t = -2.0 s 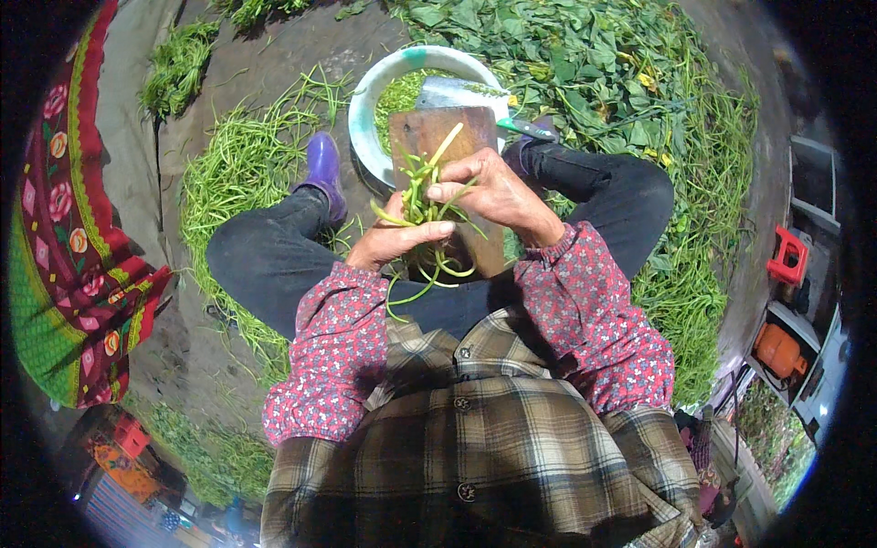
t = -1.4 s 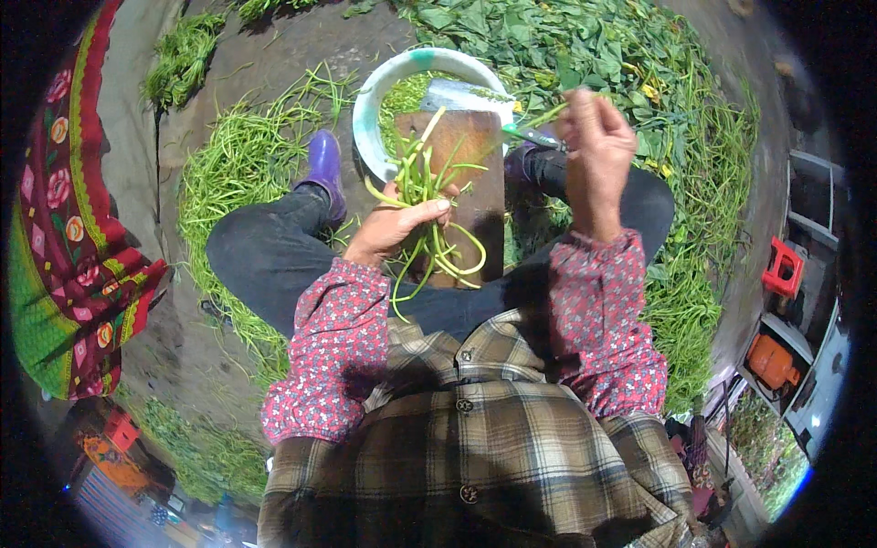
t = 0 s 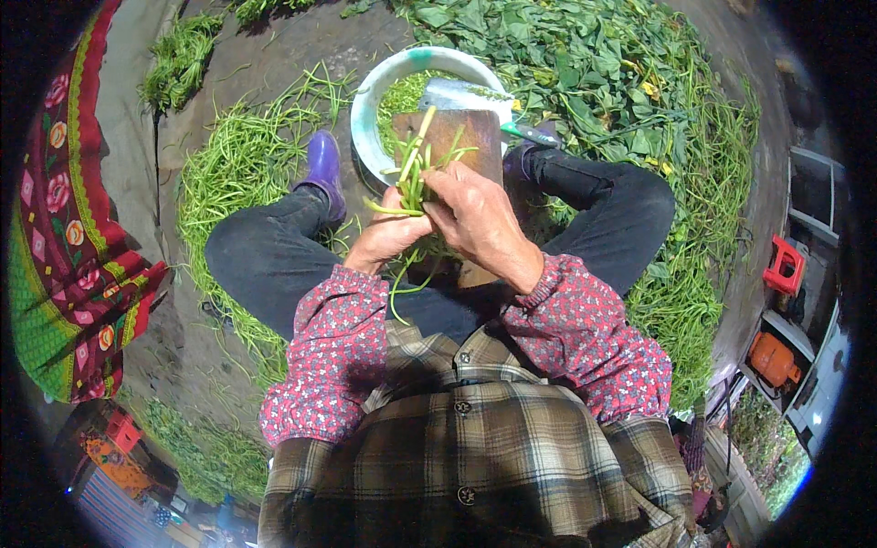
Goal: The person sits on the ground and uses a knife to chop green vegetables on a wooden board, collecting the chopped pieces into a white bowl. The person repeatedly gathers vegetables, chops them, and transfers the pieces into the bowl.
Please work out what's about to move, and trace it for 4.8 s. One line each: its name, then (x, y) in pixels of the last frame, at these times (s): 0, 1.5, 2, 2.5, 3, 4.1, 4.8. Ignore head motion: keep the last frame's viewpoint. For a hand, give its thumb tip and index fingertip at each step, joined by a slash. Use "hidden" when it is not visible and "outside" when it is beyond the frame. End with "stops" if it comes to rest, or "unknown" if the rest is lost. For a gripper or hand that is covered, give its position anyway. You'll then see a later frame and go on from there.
bunch of green stems: (414, 205) (420, 210) (403, 195) (421, 218) (427, 249) (428, 244) (399, 206)
wilted yellowish stem: (422, 134) (563, 105) hidden hidden hidden hidden hidden
pale green stem: hidden hidden hidden hidden hidden (379, 213) (627, 124)
left hand: (442, 215)/(443, 181) (430, 186)/(443, 180) (410, 178)/(417, 163) (446, 237)/(454, 214) (449, 236)/(456, 212) (465, 262)/(465, 236) (419, 170)/(417, 174)
right hand: (433, 204)/(428, 182) (593, 111)/(574, 105) (506, 264)/(487, 241) (403, 185)/(393, 167) (398, 191)/(385, 182) (396, 217)/(407, 210) (635, 100)/(623, 105)

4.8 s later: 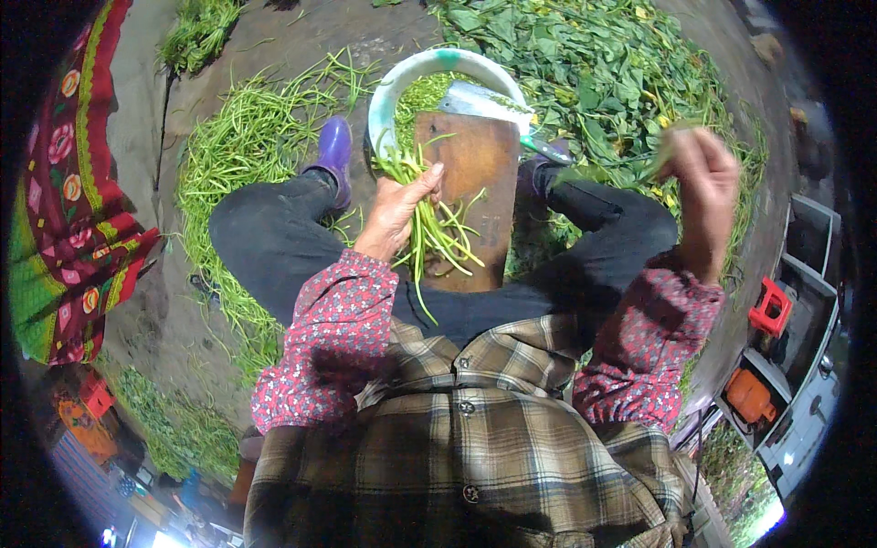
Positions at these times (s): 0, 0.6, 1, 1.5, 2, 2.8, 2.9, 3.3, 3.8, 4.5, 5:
bunch of green stems: (418, 203) (443, 209) (445, 211) (427, 204) (444, 205) (455, 220) (454, 220) (433, 206) (409, 196) (425, 207) (416, 198)
long curved green stem: hidden hidden hidden hidden hidden (461, 174) (477, 146) (467, 252) hidden hidden hidden
left hand: (444, 170)/(440, 173) (474, 217)/(474, 198) (475, 222)/(476, 209) (428, 169)/(448, 166) (471, 214)/(470, 199) (477, 242)/(477, 227) (478, 240)/(475, 230) (443, 177)/(455, 175) (406, 151)/(415, 157) (450, 193)/(454, 189) (434, 172)/(440, 163)
right hand: (669, 141)/(656, 143) (484, 187)/(487, 183) (520, 134)/(509, 147) (500, 204)/(485, 204) (453, 156)/(452, 136) (483, 150)/(474, 140) (518, 106)/(514, 96) (491, 174)/(490, 162) (466, 188)/(464, 164) (462, 204)/(463, 190) (451, 242)/(448, 229)

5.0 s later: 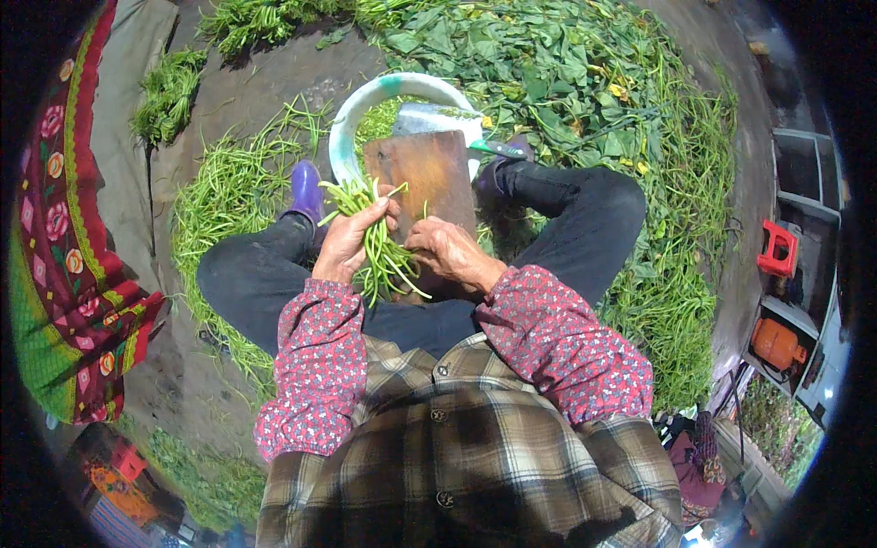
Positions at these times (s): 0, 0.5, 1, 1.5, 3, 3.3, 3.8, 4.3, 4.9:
bunch of green stems: (373, 226) (368, 231) (375, 224) (393, 262) (398, 191) (397, 194) (399, 202) stops
cleaver with green handle: (444, 125) (444, 125) (444, 125) (444, 125) (441, 126) (437, 126) (400, 128) stops
left hand: (381, 199)/(387, 189) (377, 198)/(379, 202) (390, 205)/(394, 201) (424, 263)/(426, 224) (401, 191)/(390, 193) (403, 198)/(390, 197) stops
right hand: (416, 260)/(410, 248) (468, 224)/(458, 213) (401, 237)/(402, 228) (376, 222)/(370, 196) (482, 152)/(474, 132) (475, 146)/(464, 129) (470, 158)/(473, 149) (462, 160)/(462, 153) (456, 157)/(464, 149)

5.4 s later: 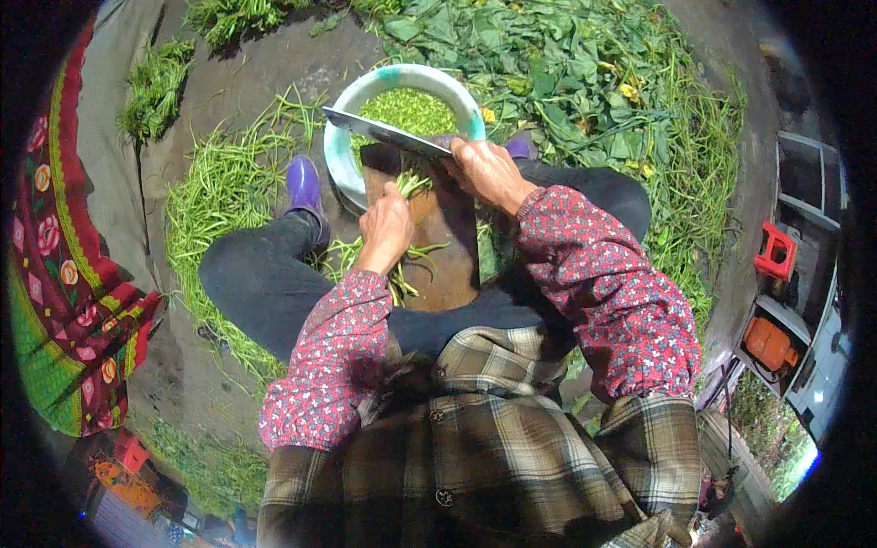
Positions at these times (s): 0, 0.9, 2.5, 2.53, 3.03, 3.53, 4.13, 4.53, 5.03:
bunch of green stems: (399, 208) (399, 212) (390, 210) (391, 212) (384, 225) (386, 226) (386, 211) (381, 221) (394, 195)
cleaver with green handle: (392, 134) (384, 144) (416, 100) (417, 106) (390, 129) (390, 138) (397, 152) (395, 158) (416, 129)
left hand: (403, 203)/(390, 200) (405, 202)/(394, 199) (397, 186)/(387, 181) (394, 185)/(385, 178) (399, 176)/(390, 176) (397, 181)/(387, 175) (403, 183)/(395, 158) (408, 190)/(398, 169) (406, 183)/(400, 168)
right hand: (457, 163)/(460, 156) (451, 169)/(455, 161) (462, 165)/(472, 157) (463, 168)/(473, 160) (447, 180)/(451, 177) (449, 185)/(454, 177) (465, 194)/(468, 194) (462, 201)/(464, 204) (475, 189)/(483, 184)

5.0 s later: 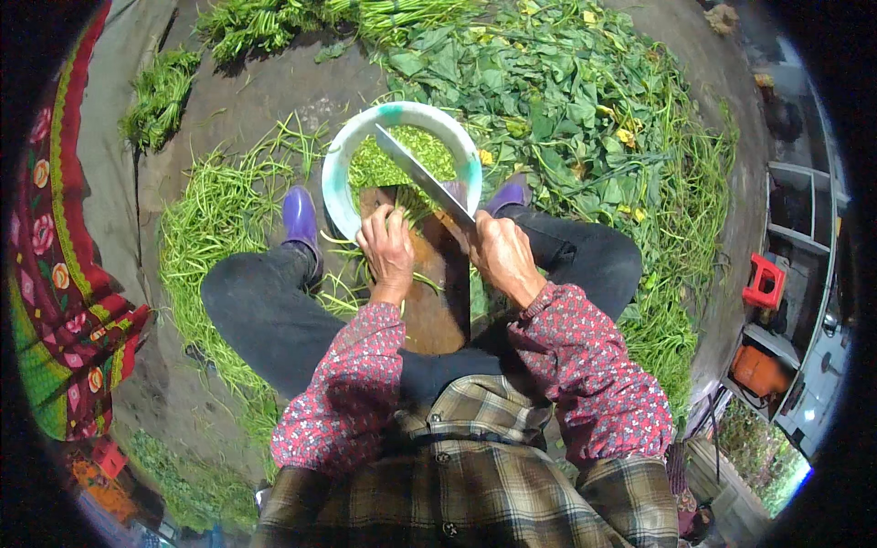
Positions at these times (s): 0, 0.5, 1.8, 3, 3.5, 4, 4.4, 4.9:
cleaver with green handle: (422, 175) (426, 168) (415, 185) (397, 181) (390, 187) (407, 164) (407, 204) (403, 202)
right hand: (474, 235)/(482, 230) (473, 231)/(483, 227) (482, 235)/(483, 231) (460, 227)/(464, 225) (453, 235)/(456, 229) (452, 205)/(464, 202) (473, 248)/(474, 244) (469, 248)/(472, 250)

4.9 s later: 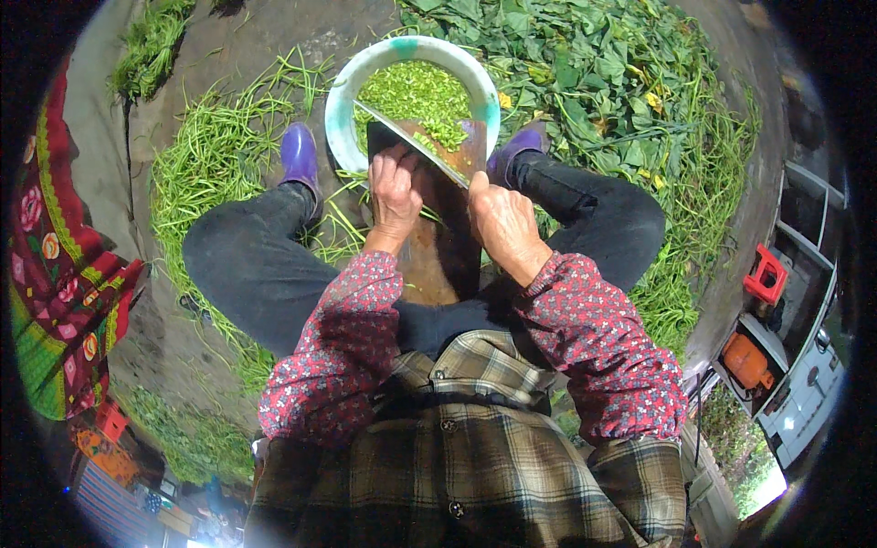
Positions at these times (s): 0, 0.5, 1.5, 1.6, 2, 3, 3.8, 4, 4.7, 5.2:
cleaver with green handle: (412, 142) (414, 110) (411, 117) (409, 148) (413, 120) (417, 153) (385, 124) (416, 110) (408, 136) (402, 126)
right hand: (482, 197)/(486, 199) (479, 182)/(485, 175) (478, 178)/(485, 170) (477, 199)/(484, 192) (476, 185)/(482, 176) (482, 201)/(486, 201) (451, 177)/(456, 172) (470, 174)/(480, 168) (473, 190)/(477, 190) (465, 189)/(470, 181)

